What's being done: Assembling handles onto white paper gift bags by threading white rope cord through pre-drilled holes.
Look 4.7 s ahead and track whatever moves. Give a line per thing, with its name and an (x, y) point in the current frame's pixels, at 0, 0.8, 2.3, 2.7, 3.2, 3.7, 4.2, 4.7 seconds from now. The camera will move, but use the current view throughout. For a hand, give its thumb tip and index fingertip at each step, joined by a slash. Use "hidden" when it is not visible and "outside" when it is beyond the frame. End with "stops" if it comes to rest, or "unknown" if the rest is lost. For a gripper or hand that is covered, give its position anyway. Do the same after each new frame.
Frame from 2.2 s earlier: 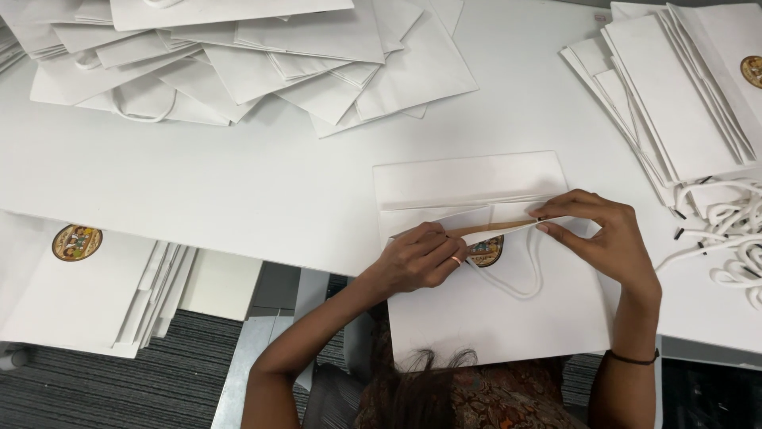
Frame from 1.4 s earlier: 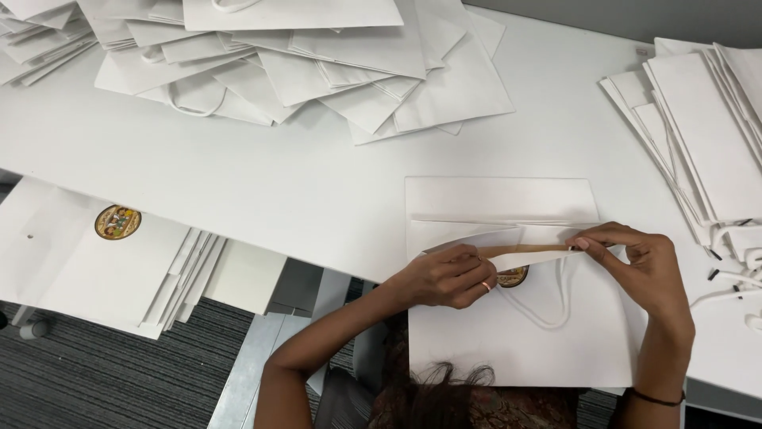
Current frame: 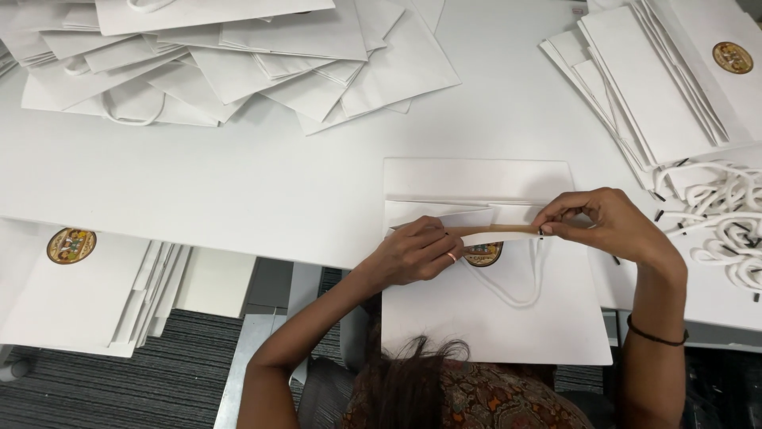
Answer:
white paper gift bag with round logo: (491, 260) (494, 261) (484, 260) (470, 260) (469, 258) (470, 254) stops
white rope cord with black tips: (519, 304) (519, 298) (508, 285) stops
white rope cord with black tips: hidden hidden (611, 223) (636, 221) (471, 223) (465, 246) (491, 252) (484, 232)
left hand: (458, 252)/(456, 248) (458, 248)/(455, 245) (447, 262)/(446, 250) (434, 273)/(446, 253) (435, 275)/(435, 258) (435, 274)/(434, 266) (450, 270)/(430, 266) (432, 266)/(430, 262)
right hand: (547, 231)/(538, 223) (553, 208)/(560, 221) (614, 247)/(606, 236) (637, 200)/(639, 190) (456, 210)/(448, 201) (454, 242)/(446, 240) (459, 243)/(444, 243) (458, 247)/(439, 237)

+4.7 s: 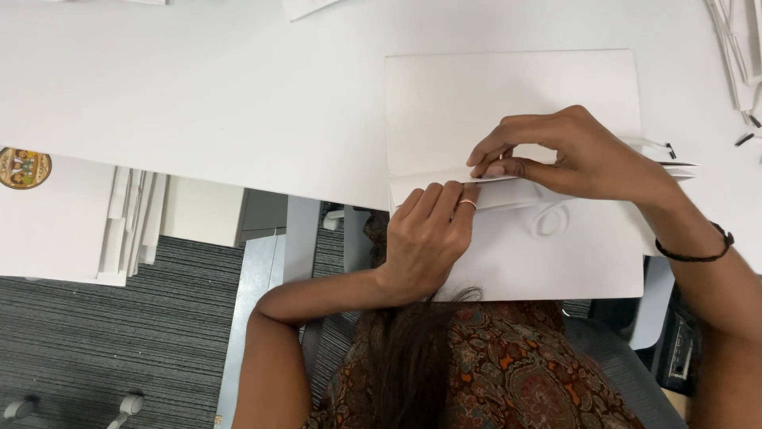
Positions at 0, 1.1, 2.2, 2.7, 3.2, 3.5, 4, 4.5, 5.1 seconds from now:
white rope cord with black tips: (536, 155) (633, 119) (593, 121) (570, 131) (585, 126) (582, 130) (577, 138) (567, 136) (561, 135)
left hand: (462, 196)/(460, 191) (475, 207)/(547, 174) (490, 224)/(538, 204) (480, 218)/(535, 202) (485, 221)/(535, 205) (492, 221)/(538, 202) (494, 220)/(540, 202) (492, 220)/(540, 204) (387, 103)/(369, 126)
right hand: (497, 174)/(475, 159) outside (603, 151)/(598, 147) (598, 155)/(591, 149) (614, 186)/(599, 168) (600, 184)/(593, 168) (613, 172)/(590, 166) (610, 165)/(609, 154) (714, 159)/(716, 155)

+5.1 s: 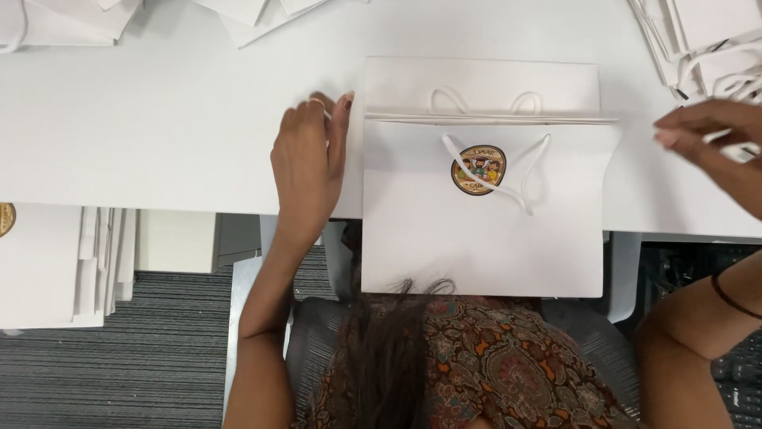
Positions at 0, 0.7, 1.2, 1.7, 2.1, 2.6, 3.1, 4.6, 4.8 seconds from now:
white paper gift bag with round logo: (483, 179) (516, 175) (251, 27) hidden hidden hidden hidden hidden hidden
white paper gift bag with round logo: (714, 24) (714, 24) (714, 24) (714, 24) (714, 24) (661, 10) (494, 151) (473, 155) (475, 155)
white rope cord with black tips: hidden hidden hidden hidden hidden hidden (723, 83) (496, 106) (506, 126)
left hand: (348, 103)/(334, 127) (415, 137)/(396, 124) outside (312, 90)/(328, 107) (423, 174)/(427, 179) (419, 149)/(424, 140) (409, 135)/(402, 121) (417, 150)/(426, 149) (425, 161)/(434, 153)
right hand: (663, 132)/(667, 129) (608, 196)/(653, 175) unknown

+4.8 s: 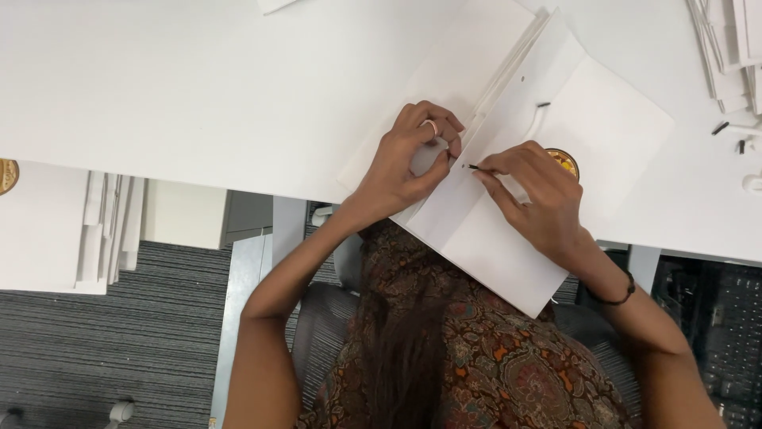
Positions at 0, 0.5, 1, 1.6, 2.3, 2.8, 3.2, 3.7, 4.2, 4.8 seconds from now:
white paper gift bag with round logo: (506, 161) (506, 158) (507, 156) (505, 161) (445, 129) (460, 156) (469, 160) (475, 159) (479, 160) (483, 160)
white rope cord with black tips: (532, 131) (532, 136) (508, 170) (498, 184) (468, 135) (470, 172) (477, 185) (476, 188) (478, 190) (483, 193)
left hand: (444, 160)/(454, 153) (454, 168)/(468, 156) (457, 167)/(462, 162) (448, 162)/(448, 155) (399, 158)/(420, 141) (439, 132)/(430, 115) (444, 137)/(449, 125) (439, 143)/(449, 135) (436, 147)/(452, 139) (446, 155)/(459, 143)
right hand: (477, 171)/(485, 165) (471, 178)/(475, 172) (490, 165)/(498, 160) (556, 118)/(556, 114) (548, 120)/(556, 118) (538, 129)/(553, 119) (541, 128)/(555, 106) (531, 135)/(544, 111) (536, 138)/(545, 121) (547, 139)/(542, 122)

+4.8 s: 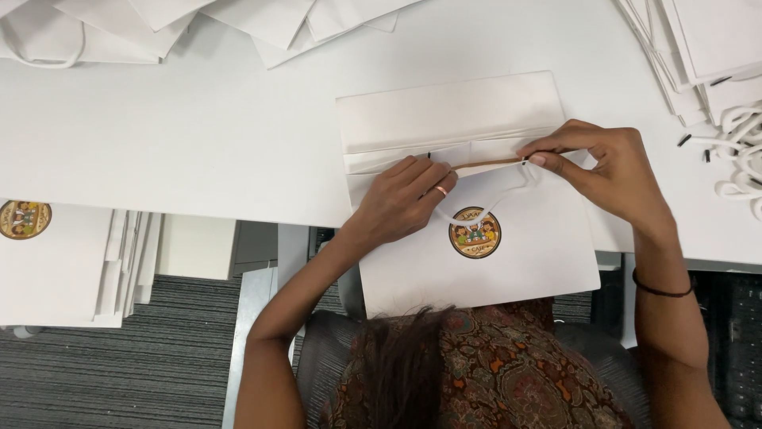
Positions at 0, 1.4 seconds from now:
white rope cord with black tips: (476, 222) (578, 262)
left hand: (438, 189)/(449, 177) (448, 175)/(449, 140)
right hand: (531, 168)/(525, 154) (596, 327)/(555, 261)

